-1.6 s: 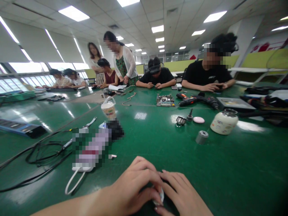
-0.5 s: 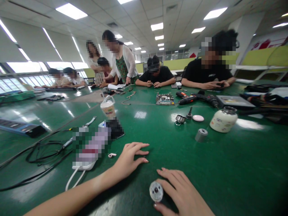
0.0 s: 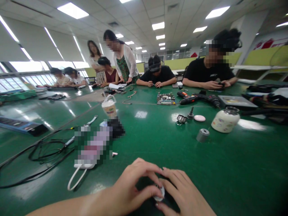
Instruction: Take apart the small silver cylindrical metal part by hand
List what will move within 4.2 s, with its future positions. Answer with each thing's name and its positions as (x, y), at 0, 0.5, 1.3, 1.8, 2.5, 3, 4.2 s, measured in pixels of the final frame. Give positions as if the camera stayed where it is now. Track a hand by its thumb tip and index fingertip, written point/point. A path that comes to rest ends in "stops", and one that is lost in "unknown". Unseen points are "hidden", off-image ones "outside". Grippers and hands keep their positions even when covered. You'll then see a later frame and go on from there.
left hand: (159, 191)/(162, 172) (161, 198)/(164, 182) (161, 203)/(167, 176) (161, 195)/(165, 179) (163, 195)/(168, 183) (166, 203)/(168, 174) (147, 157)/(151, 148)

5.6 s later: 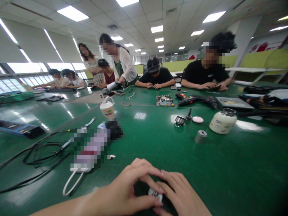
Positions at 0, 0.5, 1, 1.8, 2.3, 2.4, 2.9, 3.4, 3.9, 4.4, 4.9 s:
left hand: (158, 203)/(166, 176) (152, 190)/(168, 178) (148, 161)/(148, 149) (156, 197)/(162, 178) (161, 201)/(161, 175) (163, 202)/(161, 177) (157, 190)/(160, 177) (147, 163)/(149, 152) (157, 194)/(158, 179) (156, 197)/(160, 182) (153, 198)/(169, 192)

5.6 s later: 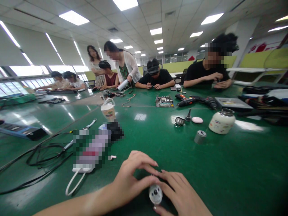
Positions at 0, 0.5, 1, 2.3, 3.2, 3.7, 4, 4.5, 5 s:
left hand: (159, 182)/(157, 167) (152, 168)/(151, 152) (159, 195)/(155, 175) (151, 195)/(164, 175) (155, 190)/(158, 189) (158, 187)/(159, 178) (150, 165)/(150, 153) (142, 158)/(143, 165) (147, 163)/(149, 161)

